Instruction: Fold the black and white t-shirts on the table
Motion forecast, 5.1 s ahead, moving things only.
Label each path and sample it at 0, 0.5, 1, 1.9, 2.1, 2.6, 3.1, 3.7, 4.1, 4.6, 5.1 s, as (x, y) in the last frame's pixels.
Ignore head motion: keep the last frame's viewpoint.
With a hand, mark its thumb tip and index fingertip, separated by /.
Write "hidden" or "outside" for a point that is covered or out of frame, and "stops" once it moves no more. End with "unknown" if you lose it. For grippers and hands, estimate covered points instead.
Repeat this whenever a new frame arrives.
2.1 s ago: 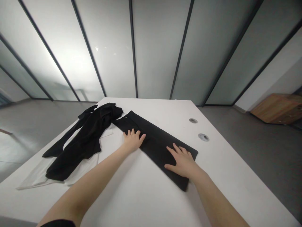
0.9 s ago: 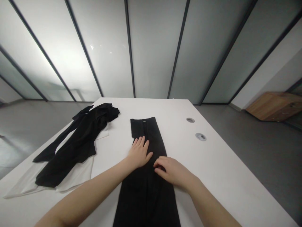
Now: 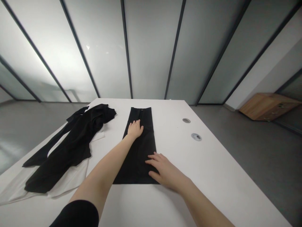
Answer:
black trousers: (141, 144) (140, 147) (142, 146) (143, 146) (143, 145) (143, 146) (143, 146) (143, 142) (141, 143) (140, 148) (141, 163)
left hand: (142, 126)/(139, 120) (147, 132)/(144, 126) (147, 130)/(143, 124) (147, 129)/(144, 126) (146, 127)/(144, 126) (147, 130)/(143, 124) (145, 128)/(143, 125) (136, 146)/(140, 139) (136, 160)/(135, 145) (136, 160)/(139, 150) (135, 164)/(139, 158)
right hand: (150, 173)/(144, 163) (148, 174)/(144, 167) (147, 177)/(145, 180) (139, 183)/(134, 184) (140, 180)/(138, 185) (140, 179)/(132, 177) (139, 192)/(132, 174) (151, 160)/(146, 155) (144, 171)/(140, 159) (148, 162)/(144, 157) (148, 163)/(144, 158)

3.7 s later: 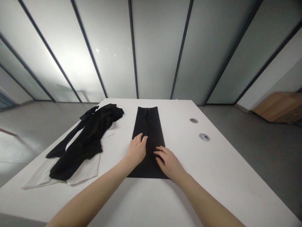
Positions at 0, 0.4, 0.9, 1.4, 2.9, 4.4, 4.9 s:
black trousers: (150, 140) (148, 140) (148, 146) (149, 159) (147, 186) (149, 196) (149, 197)
left hand: (144, 143)/(147, 137) (144, 157)/(142, 143) (144, 156)/(146, 147) (143, 160)/(147, 155) (143, 155)/(142, 157) (138, 151)/(142, 151) (137, 151)/(136, 149)
right hand: (158, 158)/(153, 153) (152, 167)/(148, 156) (155, 159)/(151, 154) (155, 160)/(151, 156) (152, 160)/(152, 162) (161, 154)/(157, 155) (161, 155)/(163, 150)

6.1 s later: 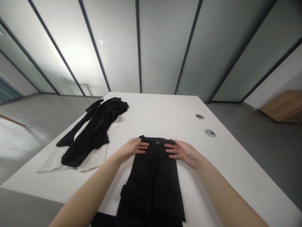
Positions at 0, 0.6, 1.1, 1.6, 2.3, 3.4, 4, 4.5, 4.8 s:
black trousers: (153, 182) (152, 178) (152, 178) (152, 178) (152, 179) (152, 177) (155, 174) (155, 169) (153, 165)
left hand: (144, 138)/(146, 142) (144, 138)/(138, 136) (142, 147)/(143, 144) (143, 143)/(144, 139) (145, 140)/(145, 137) (142, 138)/(144, 134) (143, 139)/(145, 134) (142, 135)/(143, 131) (139, 133)/(140, 128)
right hand: (172, 140)/(168, 142) (166, 149)/(165, 146) (169, 147)/(170, 152) (167, 148)/(164, 140) (166, 148)/(164, 135) (167, 149)/(164, 135) (170, 151)/(170, 130) (169, 146)/(166, 133) (169, 148)/(169, 130)

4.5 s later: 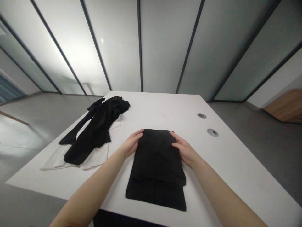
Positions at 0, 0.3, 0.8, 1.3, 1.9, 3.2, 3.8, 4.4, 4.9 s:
black trousers: (157, 168) (155, 164) (154, 167) (154, 160) (158, 136) stops
left hand: (144, 134)/(145, 130) (141, 132)/(142, 127) (144, 149)/(144, 150) (143, 161)/(145, 161) (146, 143)/(145, 141) (143, 143)/(143, 142) (139, 145)/(141, 142) stops
right hand: (171, 145)/(168, 132) (171, 147)/(170, 129) (169, 160)/(163, 155) (170, 161)/(166, 161) (171, 143)/(169, 142) (172, 147)/(169, 142) (172, 148)/(171, 144) (173, 148)/(170, 144) (176, 145)/(172, 142)

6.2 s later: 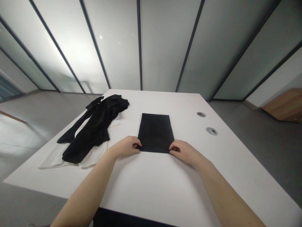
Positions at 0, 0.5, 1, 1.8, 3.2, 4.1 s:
black trousers: (156, 133) (156, 139) (153, 142) (156, 143) (157, 182) (157, 182)
left hand: (139, 151)/(141, 149) (155, 152)/(152, 155) (151, 146)/(150, 151) (153, 146)/(153, 147) (154, 148)/(152, 149) (140, 139)/(139, 132)
right hand: (171, 151)/(170, 152) (159, 152)/(162, 158) (159, 154)/(157, 151) (158, 153)/(155, 148) (158, 149)/(160, 153) (170, 142)/(169, 138)

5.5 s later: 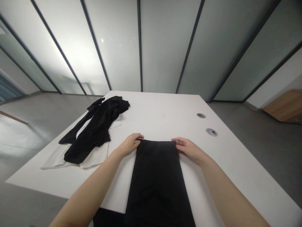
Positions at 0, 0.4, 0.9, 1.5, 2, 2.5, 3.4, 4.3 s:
black trousers: (158, 182) (159, 177) (158, 176) (160, 172) (158, 170) (158, 170) (156, 182) (156, 183)
left hand: (138, 142)/(144, 139) (141, 137)/(143, 139) (144, 136)/(142, 138) (144, 134)/(142, 132) (148, 141)/(150, 133) (154, 145)/(151, 135) (158, 151)/(158, 145) (144, 144)/(142, 139)
right hand: (173, 146)/(170, 141) (173, 140)/(172, 137) (171, 141)/(170, 136) (172, 136)/(171, 131) (164, 143)/(161, 133) (160, 147)/(159, 139) (160, 148)/(158, 144) (167, 146)/(168, 144)

